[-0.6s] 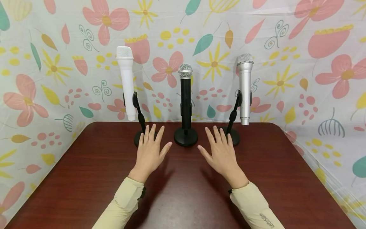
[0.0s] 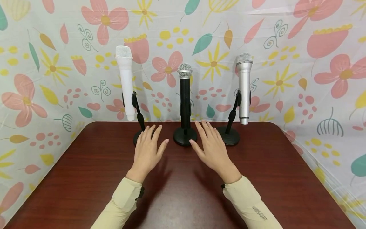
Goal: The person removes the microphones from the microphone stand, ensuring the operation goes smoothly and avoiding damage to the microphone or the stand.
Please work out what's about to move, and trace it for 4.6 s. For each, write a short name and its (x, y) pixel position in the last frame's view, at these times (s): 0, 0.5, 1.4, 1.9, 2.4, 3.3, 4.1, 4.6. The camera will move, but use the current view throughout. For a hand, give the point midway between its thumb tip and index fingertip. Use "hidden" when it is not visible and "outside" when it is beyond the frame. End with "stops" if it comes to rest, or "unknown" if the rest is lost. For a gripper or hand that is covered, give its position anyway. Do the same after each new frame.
left hand: (170, 133) (163, 131) (148, 140) (147, 143) (146, 146) (144, 148) (144, 149) (141, 149)
right hand: (199, 132) (186, 130) (160, 122) (155, 115) (148, 112) (144, 114) (146, 118) (148, 120)

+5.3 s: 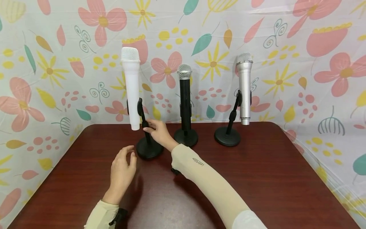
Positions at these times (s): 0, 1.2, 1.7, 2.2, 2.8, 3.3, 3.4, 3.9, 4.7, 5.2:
white microphone: (133, 89) (151, 94) (164, 101) (168, 105) (169, 106) (163, 100) (161, 96) (147, 83) (134, 103) (139, 121)
black desktop microphone stand: (146, 128) (162, 138) (171, 148) (173, 152) (175, 151) (175, 147) (175, 146) (175, 142) (175, 139) (174, 137)
left hand: (139, 150) (139, 149) (146, 136) (164, 108) (178, 105) (174, 98) (171, 95) (158, 84) (142, 99) (147, 115)
right hand: (150, 124) (166, 133) (173, 139) (177, 143) (178, 142) (180, 140) (179, 139) (179, 136) (178, 136) (177, 133)

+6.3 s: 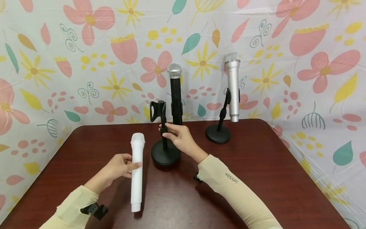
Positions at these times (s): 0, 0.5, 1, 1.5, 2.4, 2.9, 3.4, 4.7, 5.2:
white microphone: (137, 172) (134, 186) (134, 192) stops
black desktop microphone stand: (164, 133) (163, 132) (162, 130) (155, 127) (143, 125) (141, 125) stops
left hand: (145, 164) (143, 178) (143, 186) (140, 187) (141, 188) (141, 188) (140, 188) (131, 130) (145, 122)
right hand: (167, 129) (167, 129) (164, 127) (159, 123) (148, 121) (146, 121) (144, 122) (146, 98) (139, 95)

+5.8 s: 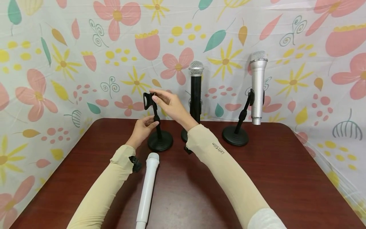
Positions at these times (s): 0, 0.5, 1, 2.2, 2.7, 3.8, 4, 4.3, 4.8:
black desktop microphone stand: (157, 121) (157, 121) (157, 121) (159, 129) (159, 129) (161, 127) stops
left hand: (164, 119) (164, 119) (164, 119) (164, 122) (164, 122) (168, 136) (171, 137) (174, 139) (178, 142)
right hand: (158, 94) (157, 94) (155, 96) (159, 113) (159, 112) (187, 107) (198, 105) (212, 104) (218, 109)

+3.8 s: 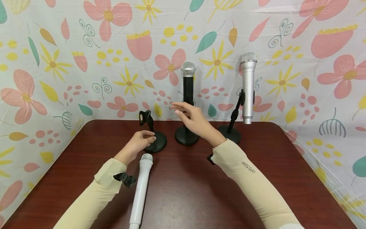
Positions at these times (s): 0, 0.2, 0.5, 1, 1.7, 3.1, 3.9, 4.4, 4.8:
black microphone with silver mesh head: (188, 95) (188, 95) (188, 95) (188, 95) (188, 95) (188, 98) (190, 103) (189, 108) (188, 111)
black desktop microphone stand: (186, 128) (186, 128) (186, 128) (186, 128) (186, 128) (189, 130) (191, 139) (193, 146) (195, 150)
left hand: (161, 136) (164, 137) (167, 139) (171, 142) (172, 144) (176, 142) (180, 123) (187, 107) (192, 104)
right hand: (179, 108) (191, 105) (204, 104) (210, 109) (197, 119) (194, 124) (194, 131) (194, 137) (193, 138)

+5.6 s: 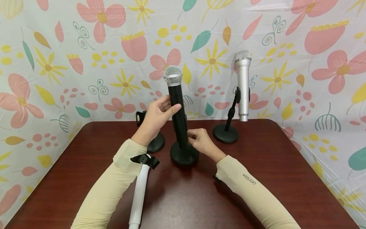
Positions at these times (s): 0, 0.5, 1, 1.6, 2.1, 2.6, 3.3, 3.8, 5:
black microphone with silver mesh head: (178, 107) (176, 106) (176, 103) (172, 97) (133, 75) (162, 125) (172, 156) (175, 175) (174, 193)
black desktop microphone stand: (185, 144) (187, 143) (188, 141) (189, 138) (194, 137) (193, 132) (192, 129) stops
left hand: (185, 100) (183, 98) (183, 96) (179, 91) (145, 75) (169, 115) (181, 146) (184, 165) (185, 182)
right hand: (188, 136) (189, 135) (190, 133) (191, 131) (198, 132) (197, 128) (195, 126) stops

